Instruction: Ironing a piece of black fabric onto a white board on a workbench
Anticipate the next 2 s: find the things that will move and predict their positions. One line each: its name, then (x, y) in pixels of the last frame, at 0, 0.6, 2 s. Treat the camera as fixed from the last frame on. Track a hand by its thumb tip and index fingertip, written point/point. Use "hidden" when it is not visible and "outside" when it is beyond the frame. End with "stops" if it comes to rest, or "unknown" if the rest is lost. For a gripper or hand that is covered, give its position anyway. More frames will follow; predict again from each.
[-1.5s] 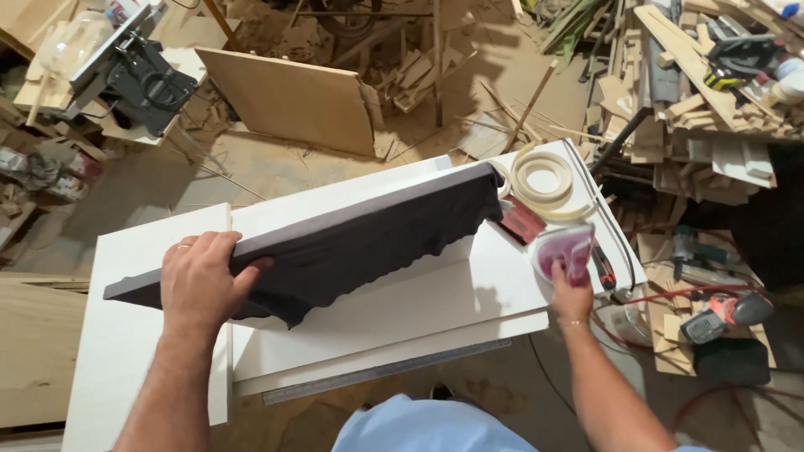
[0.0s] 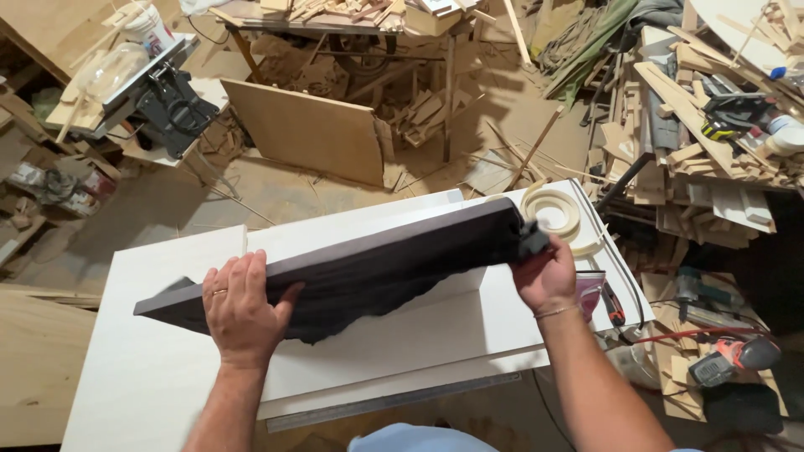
black fabric: (371, 274) (365, 274) (338, 287)
right hand: (549, 231)/(532, 224) (529, 239)/(487, 232) (407, 237)/(425, 238)

